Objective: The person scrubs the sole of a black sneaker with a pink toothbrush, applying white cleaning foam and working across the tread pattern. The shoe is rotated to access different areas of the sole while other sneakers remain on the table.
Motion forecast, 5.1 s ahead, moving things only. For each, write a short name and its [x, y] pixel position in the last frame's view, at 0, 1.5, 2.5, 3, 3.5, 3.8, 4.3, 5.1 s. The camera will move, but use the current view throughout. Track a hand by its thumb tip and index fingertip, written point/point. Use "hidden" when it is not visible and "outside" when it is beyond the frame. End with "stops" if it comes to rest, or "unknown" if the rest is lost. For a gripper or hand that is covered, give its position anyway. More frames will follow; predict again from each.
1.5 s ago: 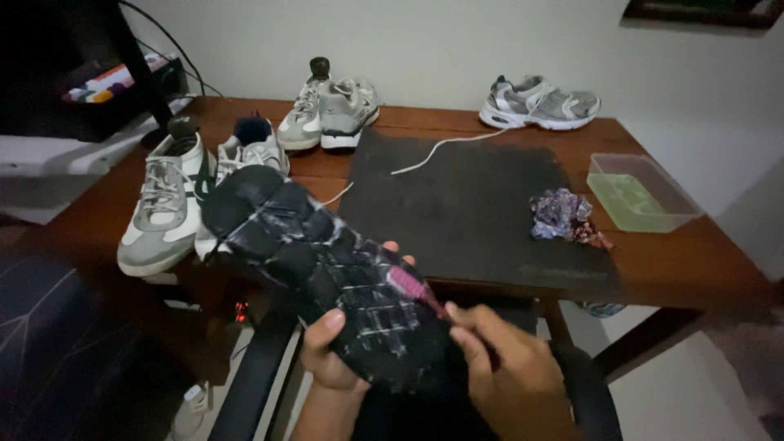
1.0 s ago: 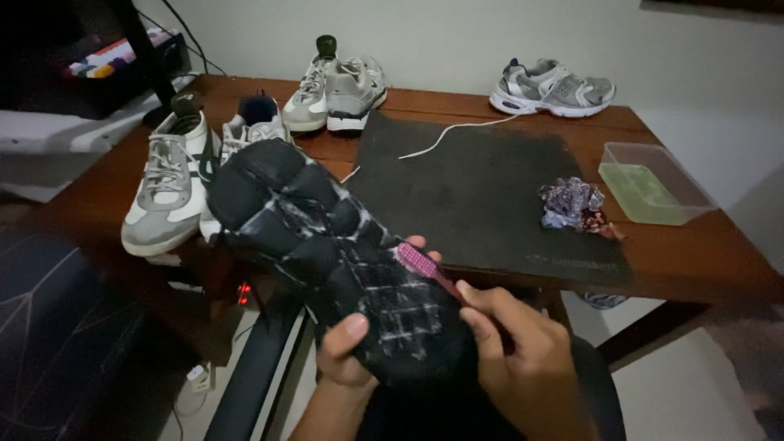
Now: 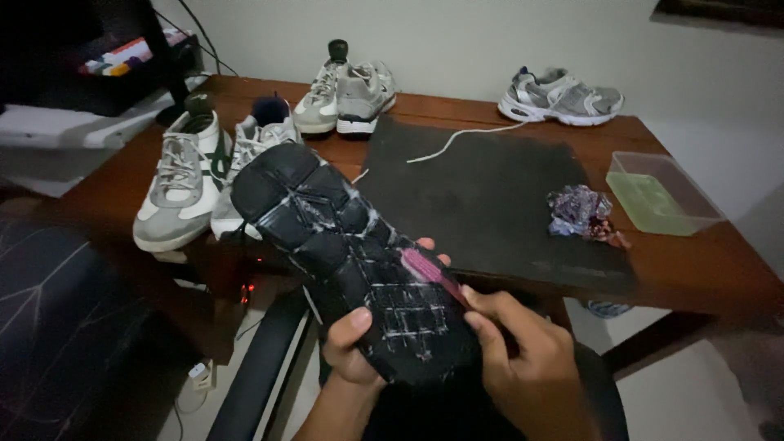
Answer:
black-soled sneaker: [353, 262] [317, 251] [346, 259] [307, 253] [326, 257] [325, 256] [310, 254] [313, 261]
pink toothbrush: [453, 289] [439, 293] [454, 287] [430, 316] [438, 285] [445, 286] [443, 298] [443, 312]
left hand: [367, 310]/[416, 243] [347, 304]/[370, 221] [364, 312]/[398, 237] [326, 295]/[346, 220] [345, 307]/[371, 233] [343, 305]/[367, 229] [318, 298]/[346, 227] [305, 297]/[332, 225]
right hand: [473, 316]/[461, 299] [460, 323]/[447, 303] [477, 316]/[466, 301] [448, 337]/[433, 324] [455, 310]/[446, 294] [463, 313]/[452, 294] [462, 323]/[450, 299] [460, 335]/[447, 323]

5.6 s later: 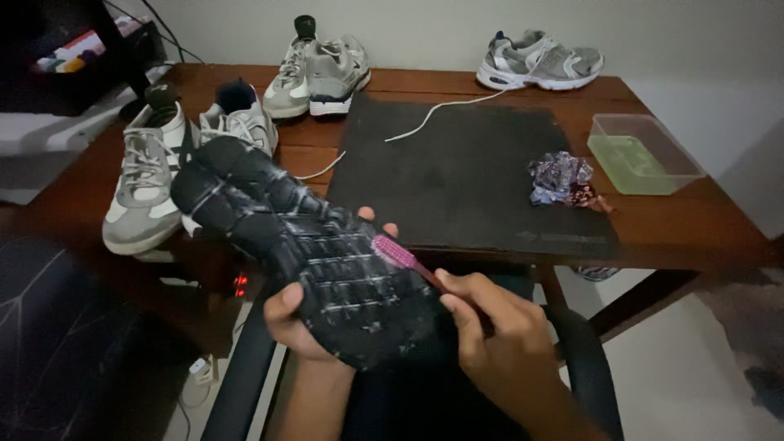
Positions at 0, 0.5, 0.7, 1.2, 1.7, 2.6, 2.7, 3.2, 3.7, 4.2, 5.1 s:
black-soled sneaker: [306, 251] [269, 250] [313, 250] [296, 252] [308, 250] [300, 247] [318, 250] [303, 245] [309, 248] [307, 250] [294, 254]
pink toothbrush: [429, 276] [417, 304] [428, 274] [431, 310] [438, 358] [448, 343] [439, 347] [436, 341] [442, 336] [431, 338] [439, 359]
left hand: [294, 286]/[338, 214] [252, 286]/[287, 207] [295, 280]/[346, 209] [269, 278]/[306, 207] [289, 282]/[354, 216] [320, 277]/[340, 212] [332, 283]/[374, 220] [318, 277]/[350, 215] [326, 283]/[356, 219] [324, 285]/[353, 218] [309, 291]/[326, 215]
right hand: [448, 297]/[437, 278] [436, 323]/[426, 322] [448, 297]/[437, 279] [456, 329]/[440, 322] [468, 356]/[456, 367] [479, 350]/[458, 347] [462, 350]/[450, 356] [462, 345]/[442, 341] [465, 342]/[447, 342] [458, 343]/[436, 342] [464, 363]/[444, 361]

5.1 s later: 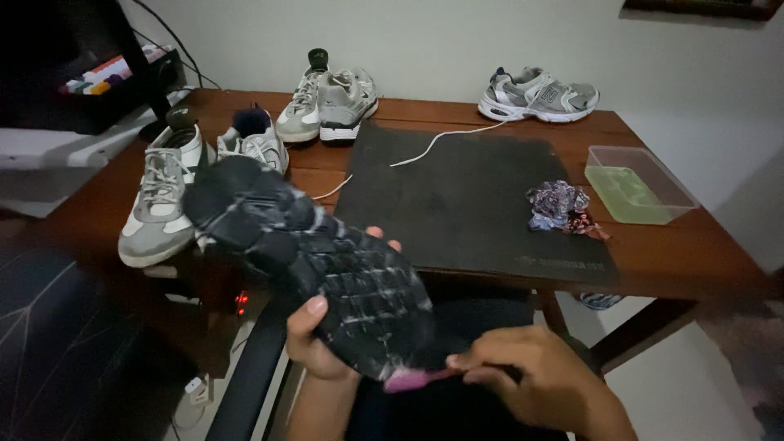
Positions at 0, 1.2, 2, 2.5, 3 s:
black-soled sneaker: [310, 265] [313, 267] [344, 273] stops
pink toothbrush: [445, 374] [466, 363] [461, 373] [481, 354] [479, 353]
left hand: [323, 299]/[341, 229] [318, 302]/[361, 235] [334, 301]/[388, 242] stops
right hand: [470, 378]/[450, 375] [492, 367]/[471, 363] [489, 378]/[469, 377] [505, 360]/[492, 361] [506, 356]/[484, 350]

